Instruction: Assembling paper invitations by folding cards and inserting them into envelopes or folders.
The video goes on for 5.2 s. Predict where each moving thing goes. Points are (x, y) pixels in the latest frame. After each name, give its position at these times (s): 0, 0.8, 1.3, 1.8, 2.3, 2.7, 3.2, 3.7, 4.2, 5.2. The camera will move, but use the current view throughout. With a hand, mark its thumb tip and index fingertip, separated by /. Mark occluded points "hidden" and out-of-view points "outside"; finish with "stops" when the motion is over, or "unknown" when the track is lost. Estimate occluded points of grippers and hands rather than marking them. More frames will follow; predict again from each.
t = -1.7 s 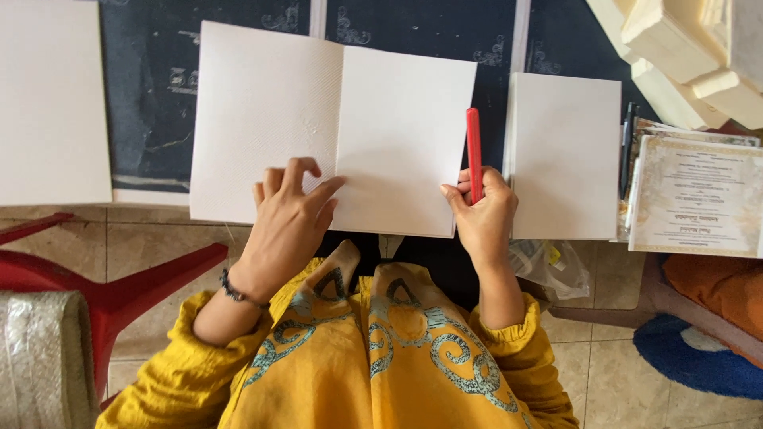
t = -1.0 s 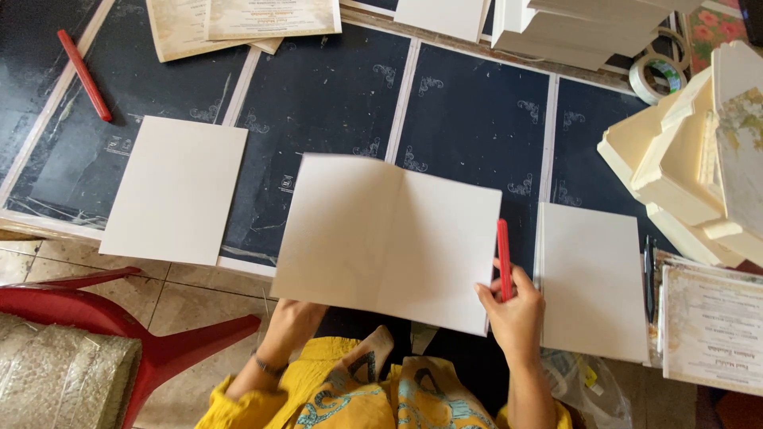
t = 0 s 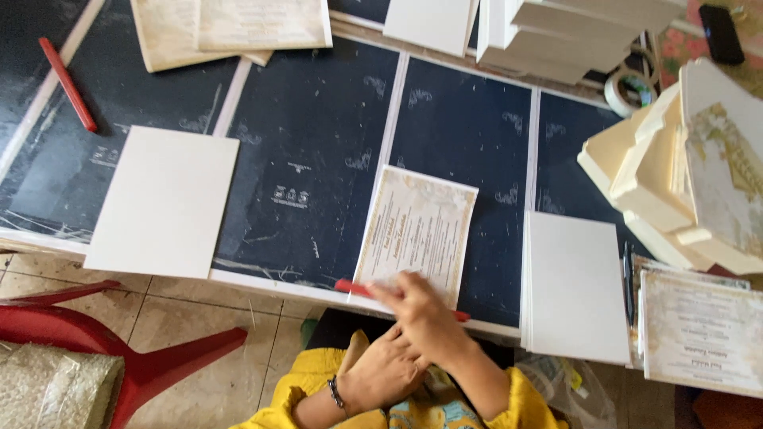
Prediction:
red smoothing stick: (399, 300) (448, 191) (479, 263) (470, 250) (588, 173) (562, 238) (487, 269) (483, 317) (471, 325) (648, 302)
folded printed invitation card: (416, 242) (413, 243) (421, 247) (335, 215) (513, 131) (511, 140) stops
folded printed invitation card: (263, 21) (263, 21) (263, 21) (263, 21) (263, 21) (271, 14) (442, 169) (436, 251) (428, 249) (383, 246)
left hand: (428, 366)/(444, 348) (424, 348)/(433, 339) (385, 269)/(361, 249) (291, 227)/(270, 204) (295, 104)/(295, 105) (298, 39)/(302, 39) (351, 169)/(381, 163) (461, 322)/(446, 293) (441, 312)/(423, 304) (263, 266)/(262, 257)
right hand: (405, 291)/(373, 274) (455, 210)/(439, 185) (476, 260)/(468, 231) (453, 258)/(464, 250) (555, 169)/(571, 156) (534, 231)/(535, 224) (511, 235)/(466, 238) (471, 290)/(468, 296) (442, 310)/(445, 295) (600, 308)/(629, 319)

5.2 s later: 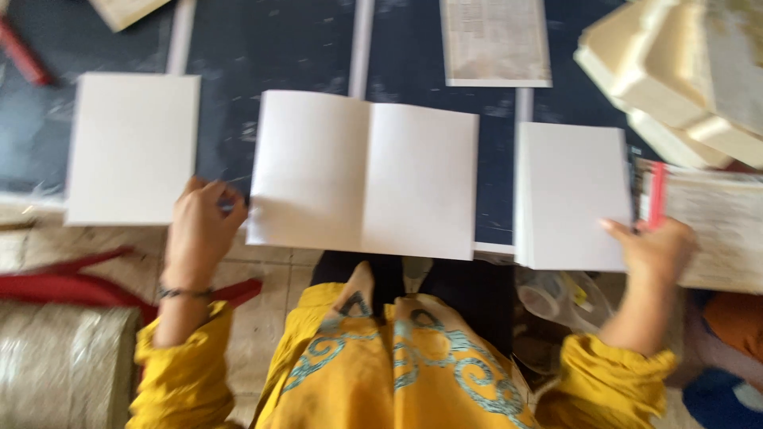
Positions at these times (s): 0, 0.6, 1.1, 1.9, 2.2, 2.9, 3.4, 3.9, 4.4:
red smoothing stick: (655, 209) (687, 246) (501, 207) (484, 188) (481, 189) (483, 195) (485, 169) (406, 113) (427, 109)
folded printed invitation card: (364, 174) (361, 171) (368, 172) (363, 171) (361, 172) (403, 166) (403, 166) (407, 179) (403, 174)
white cardboard insert: (577, 197) (619, 167) (436, 171) (421, 178) (421, 177) hidden hidden hidden hidden
left hand: (240, 205)/(239, 197) (340, 203)/(344, 187) (362, 229)/(363, 205) (360, 233)/(363, 211) (362, 243)/(376, 236) (389, 205)/(385, 166) (423, 281)/(444, 245) (415, 279)/(442, 252) (406, 257)/(417, 238)
right hand: (602, 221)/(633, 230) (633, 221)/(669, 227) (467, 207)/(486, 198) (455, 214)/(475, 201) (455, 214)/(475, 202) (456, 193)/(462, 200) (481, 185)/(480, 163) (396, 115)/(374, 96) (433, 120)/(412, 104)

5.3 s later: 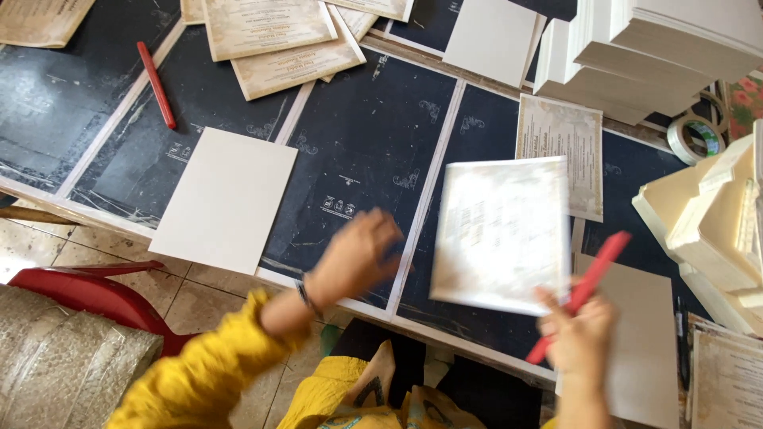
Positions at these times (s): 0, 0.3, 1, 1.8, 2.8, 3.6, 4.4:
red smoothing stick: (579, 297) (652, 270) (518, 299) (520, 338) (708, 367) (558, 341) (541, 331)
folded printed invitation card: (501, 235) (587, 179) stops
folded printed invitation card: (298, 66) (295, 60) (460, 223) (457, 264) (421, 263) stops
white cardboard insert: (626, 340) (626, 340) (626, 340) (626, 340) (624, 333) (496, 287) (483, 282)
left hand: (407, 257)/(402, 237) (321, 84)/(324, 84) (383, 207)/(411, 199) (489, 311)/(478, 310) (309, 258)/(305, 254) (419, 316)/(425, 292) (411, 317)/(416, 295)
right hand: (538, 291)/(563, 286) (624, 249)/(642, 245) (549, 272)/(502, 267) (495, 321)/(497, 316) (646, 370)/(683, 389) (524, 334)/(545, 321) (507, 327)/(530, 319)

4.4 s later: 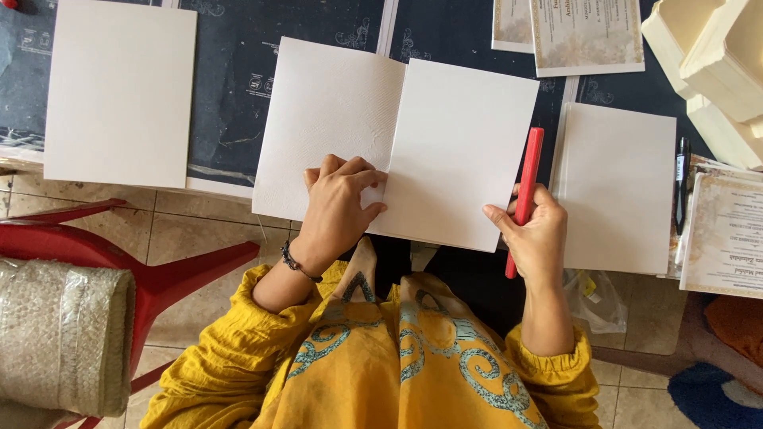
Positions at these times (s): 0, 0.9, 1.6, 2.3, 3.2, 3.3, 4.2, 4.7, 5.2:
red smoothing stick: (525, 201) (509, 172) (503, 158) (392, 125) (511, 172) (494, 202) (568, 176) (509, 192) (506, 219)
folded printed invitation card: (387, 143) (377, 144) (422, 144) (418, 152) (421, 148) (425, 153) outside stops
folded printed invitation card: hidden hidden hidden outside outside outside outside (464, 123) (459, 136)
left hand: (379, 210)/(382, 184) (309, 244)/(303, 198) (433, 252)/(455, 215) (421, 272)/(451, 245) (380, 221)/(364, 169) (387, 227)/(369, 173) outside (416, 170)/(413, 169) (500, 220)/(467, 209)
right hand: (487, 204)/(512, 191) (477, 202)/(501, 190) (503, 179)/(506, 166) (398, 126)/(365, 102) (496, 168)/(495, 166) (474, 189)/(483, 189) (550, 166)/(534, 151) (546, 165)/(498, 179) (505, 206)/(489, 214)

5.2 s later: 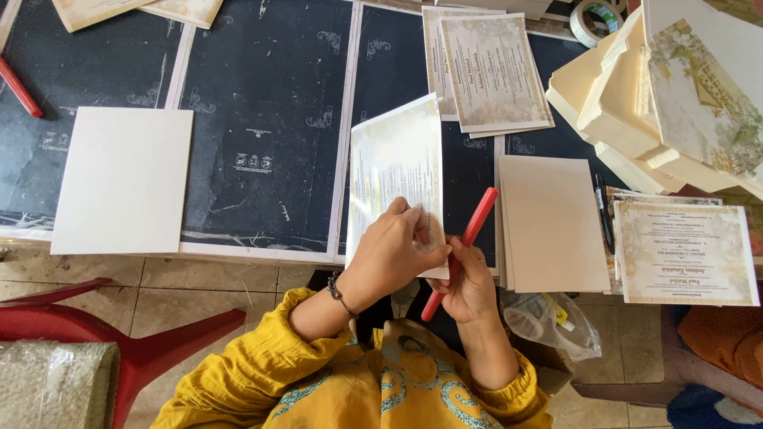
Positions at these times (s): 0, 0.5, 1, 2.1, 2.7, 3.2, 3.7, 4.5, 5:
red smoothing stick: (460, 253) (475, 247) (603, 232) (483, 244) (475, 242) (473, 221) (464, 222) (450, 209) (387, 161)
folded printed invitation card: (397, 185) (408, 201) (356, 205) (355, 203) (356, 199) (357, 201) (353, 202) (390, 196) (391, 201)
white cardboard insert: (554, 223) (554, 223) (548, 222) (418, 206) (414, 204) (412, 207) (408, 207) hidden hidden
left hand: (449, 251)/(422, 245) (382, 229)/(378, 222) (232, 235)/(231, 231) (354, 258)/(353, 235) (357, 257)/(353, 236) (356, 258)/(355, 232) (303, 302)/(305, 267) (411, 303)/(425, 255) (393, 309)/(424, 282)
right hand: (457, 241)/(446, 250) (450, 256)/(452, 242) (554, 239)/(583, 248) (451, 245)/(465, 234) (447, 243)/(463, 231) (443, 249)/(463, 237) (443, 250)/(461, 242) (459, 226)/(461, 215) (385, 163)/(355, 157)

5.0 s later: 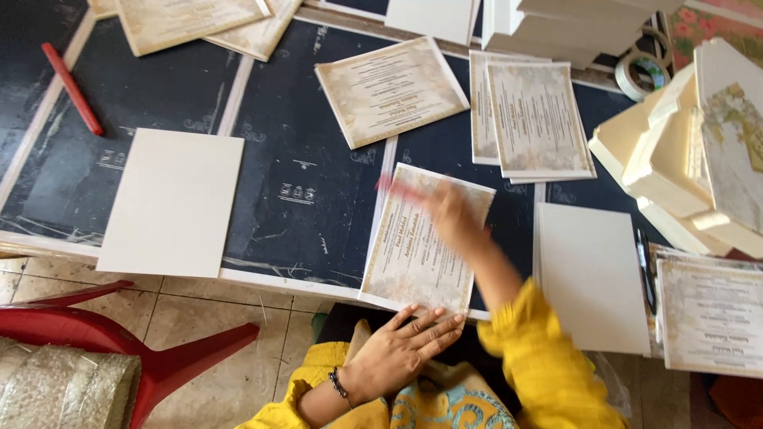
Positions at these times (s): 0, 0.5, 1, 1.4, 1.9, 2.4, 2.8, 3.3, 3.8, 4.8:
red smoothing stick: (429, 205) (460, 195) (502, 232) (578, 258) (607, 275) (561, 286) (608, 300) (570, 285) (485, 287) (457, 317)
folded printed invitation card: (427, 242) (422, 246) (427, 241) (493, 208) (544, 123) stops
folded printed invitation card: (191, 20) (191, 20) (191, 20) (191, 20) (191, 20) outside outside outside (406, 257) (388, 281)
folded printed invitation card: (260, 33) (260, 33) (260, 33) (260, 33) outside outside outside hidden hidden hidden
left hand: (426, 357)/(460, 333) (430, 353)/(452, 333) (395, 314)/(397, 286) (386, 251)/(381, 235) (267, 49)/(269, 46) (213, 20)/(217, 20) (195, 37)/(197, 32) (216, 5)/(218, 2) (340, 241)/(365, 221) (419, 322)/(414, 319)
right hand: (427, 207)/(398, 198) (463, 211)/(443, 186) (501, 257)/(498, 246) (540, 264)/(552, 252) (584, 276)/(586, 263) (540, 288)/(536, 268) (583, 311)/(582, 293) (549, 287)/(539, 269) (493, 267)/(456, 265) (421, 319)/(424, 310)

